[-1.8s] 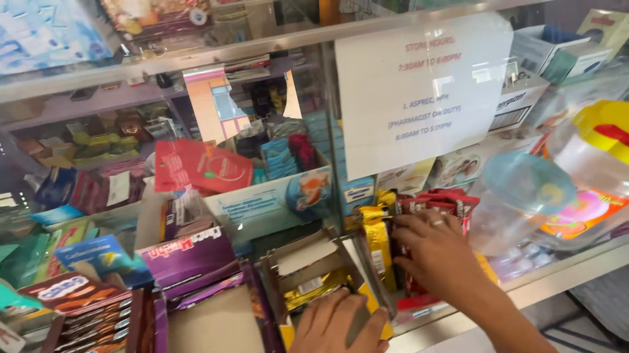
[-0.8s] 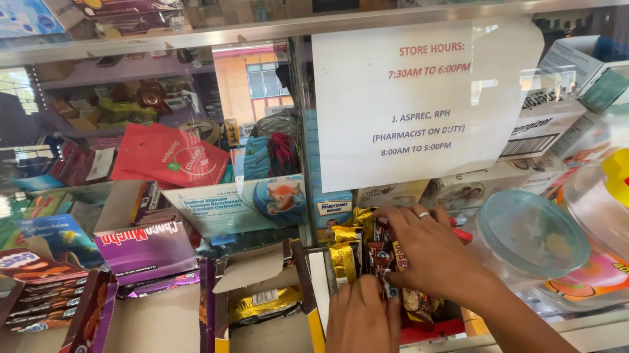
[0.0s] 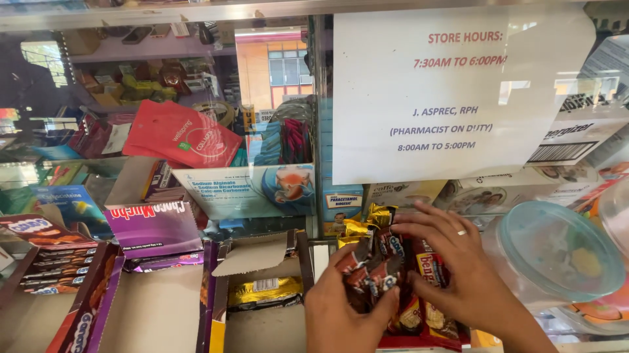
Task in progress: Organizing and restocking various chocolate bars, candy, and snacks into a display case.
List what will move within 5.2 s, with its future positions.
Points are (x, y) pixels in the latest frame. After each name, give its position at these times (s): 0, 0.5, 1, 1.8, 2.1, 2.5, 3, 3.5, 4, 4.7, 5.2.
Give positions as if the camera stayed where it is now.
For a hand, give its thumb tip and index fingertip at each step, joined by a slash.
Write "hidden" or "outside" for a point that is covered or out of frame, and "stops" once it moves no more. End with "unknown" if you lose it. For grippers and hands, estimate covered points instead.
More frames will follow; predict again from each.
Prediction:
brown Cloud 9 chocolate bar: (356, 273) (323, 285) (168, 333) outside outside outside outside outside outside outside (20, 340)
brown Cloud 9 chocolate bar: (374, 282) (346, 303) (212, 323) outside outside outside outside (6, 318) (36, 317) (37, 318) hidden
brown Cloud 9 chocolate bar: (389, 280) (373, 306) (229, 307) (45, 304) (34, 303) hidden hidden hidden hidden hidden hidden
left hand: (393, 289)/(359, 245) (365, 307)/(340, 264) (194, 352)/(183, 306) outside outside outside outside outside outside outside outside/(35, 344)
right hand: (409, 277)/(398, 228) (394, 326)/(389, 286) (195, 326)/(207, 292) (78, 303)/(82, 302) (60, 299)/(60, 281) outside (23, 332)/(14, 312) (25, 324)/(34, 305) (70, 314)/(64, 301) (63, 305)/(59, 294) (83, 300)/(73, 295)

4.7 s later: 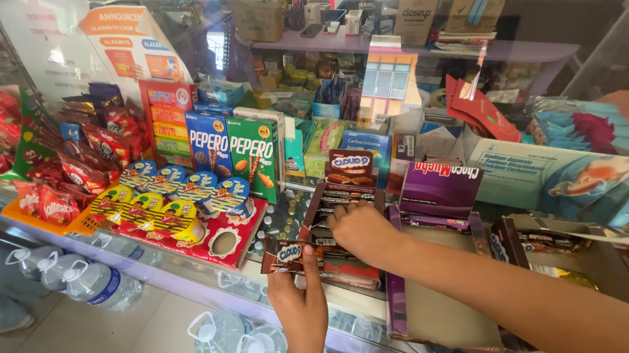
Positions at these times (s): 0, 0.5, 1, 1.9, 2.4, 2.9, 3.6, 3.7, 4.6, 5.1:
brown Cloud 9 chocolate bar: (293, 256) (345, 250) (354, 259) (362, 251) (358, 257) (354, 249) (358, 257) (356, 250) (275, 277) (292, 275)
left hand: (310, 251)/(304, 255) (357, 265)/(348, 257) (360, 274)/(351, 250) (360, 267)/(359, 246) (356, 270)/(349, 256) (352, 261)/(347, 252) (356, 272)/(344, 254) (356, 264)/(344, 248) (285, 264)/(290, 236) (277, 247)/(296, 247)
right hand: (347, 233)/(344, 224) (363, 234)/(351, 228) (353, 221)/(355, 217) (360, 240)/(350, 215) (351, 240)/(344, 216) (352, 211)/(341, 198) (347, 223)/(336, 211) (348, 215)/(336, 206) (352, 269)/(343, 254) (352, 243)/(342, 241)

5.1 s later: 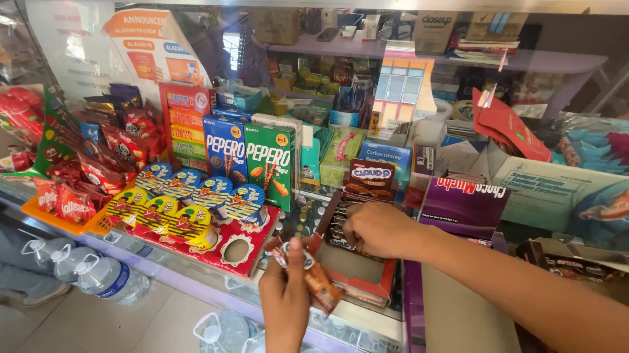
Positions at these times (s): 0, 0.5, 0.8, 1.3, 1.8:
brown Cloud 9 chocolate bar: (308, 274) (350, 245) (351, 242) (356, 253) hidden
left hand: (295, 244)/(312, 246) (349, 246)/(335, 227) (348, 249)/(332, 223) (339, 254)/(331, 246) (420, 265)/(416, 251)
right hand: (367, 244)/(357, 242) (362, 258)/(365, 241) (367, 257)/(373, 246) (367, 248)/(363, 240) (565, 319)/(567, 278)

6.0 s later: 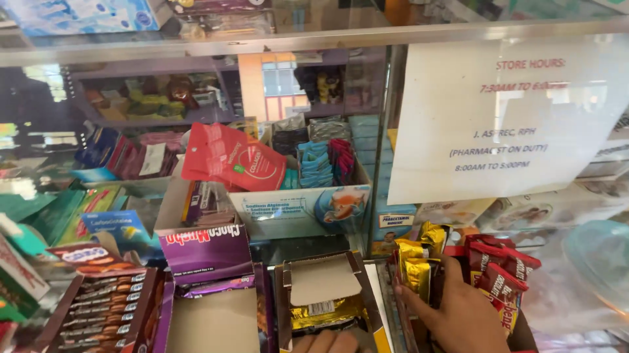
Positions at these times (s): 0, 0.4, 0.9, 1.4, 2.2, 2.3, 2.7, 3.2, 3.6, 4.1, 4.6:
bunch of gold Cloud 9 Overload bars: (415, 270) (418, 278) (429, 294) outside (355, 335) (354, 333) (359, 327) (426, 315) (463, 328) outside (356, 344)
brown and yellow Overload display box with flap: (326, 306) (337, 315) (336, 319) (335, 311) (334, 330) (334, 330) (334, 330) (334, 330) (337, 322) (337, 323) (338, 315)
left hand: (335, 352)/(336, 325) (325, 322)/(327, 303) (325, 318)/(332, 299) (323, 312)/(328, 297) (347, 338)/(345, 309) (337, 350)/(344, 302) outside/(331, 322) outside/(367, 340) (338, 324)/(341, 296) (324, 313)/(330, 306) (316, 304)/(315, 304)
right hand: (403, 289)/(447, 259) (411, 297)/(440, 285) (416, 313)/(433, 281) outside/(407, 340) outside outside outside (439, 346)/(419, 322) (471, 337)/(469, 290) outside/(385, 324) outside/(342, 320)

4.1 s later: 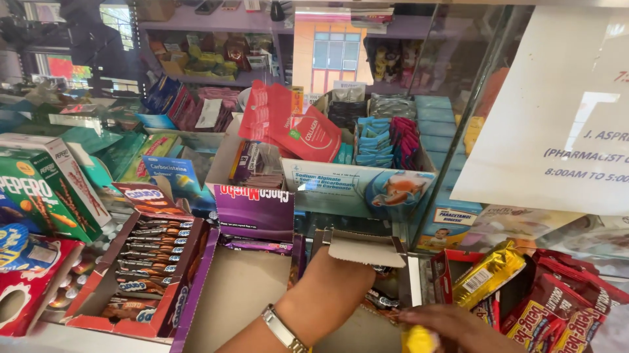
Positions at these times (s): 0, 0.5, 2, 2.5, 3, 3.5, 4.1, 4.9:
brown Cloud 9 chocolate bar: (141, 286) (141, 286) (141, 286) (141, 286) (141, 286) (141, 286) (172, 301) (72, 280)
bunch of gold Cloud 9 Overload bars: (421, 339) (372, 319) (367, 290) (371, 278) (364, 293) (356, 308) stops
brown and yellow Overload display box with flap: (362, 292) (364, 285) (367, 290) (376, 294) (377, 289) (349, 295) stops
left hand: (351, 281)/(357, 275) (345, 269)/(344, 269) (345, 270)/(346, 265) (358, 292)/(360, 267) (377, 295)/(372, 248) (137, 300)/(142, 296) (159, 297)/(161, 300) (49, 297)/(60, 280)
right hand: (427, 345)/(410, 304) (374, 345)/(368, 290) (373, 308)/(378, 284) (386, 292)/(380, 261) (389, 297)/(376, 255) (393, 312)/(395, 270) (360, 313)/(358, 275) (90, 306)/(102, 243)

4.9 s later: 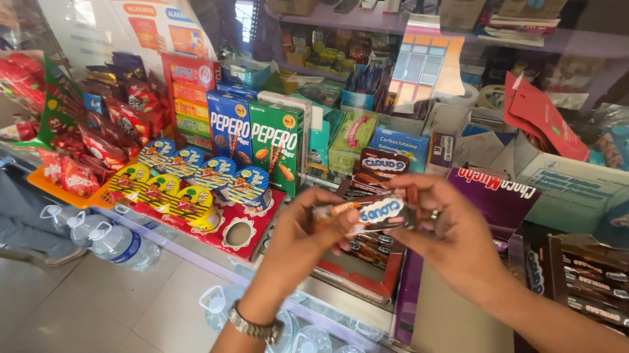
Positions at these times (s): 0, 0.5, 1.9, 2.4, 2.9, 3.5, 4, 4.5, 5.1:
brown Cloud 9 chocolate bar: (369, 213) (358, 237) (344, 258) stops
left hand: (355, 222)/(348, 211) (356, 256)/(337, 228) unknown
right hand: (387, 237)/(392, 188) (359, 234)/(361, 217) outside outside outside outside outside outside outside

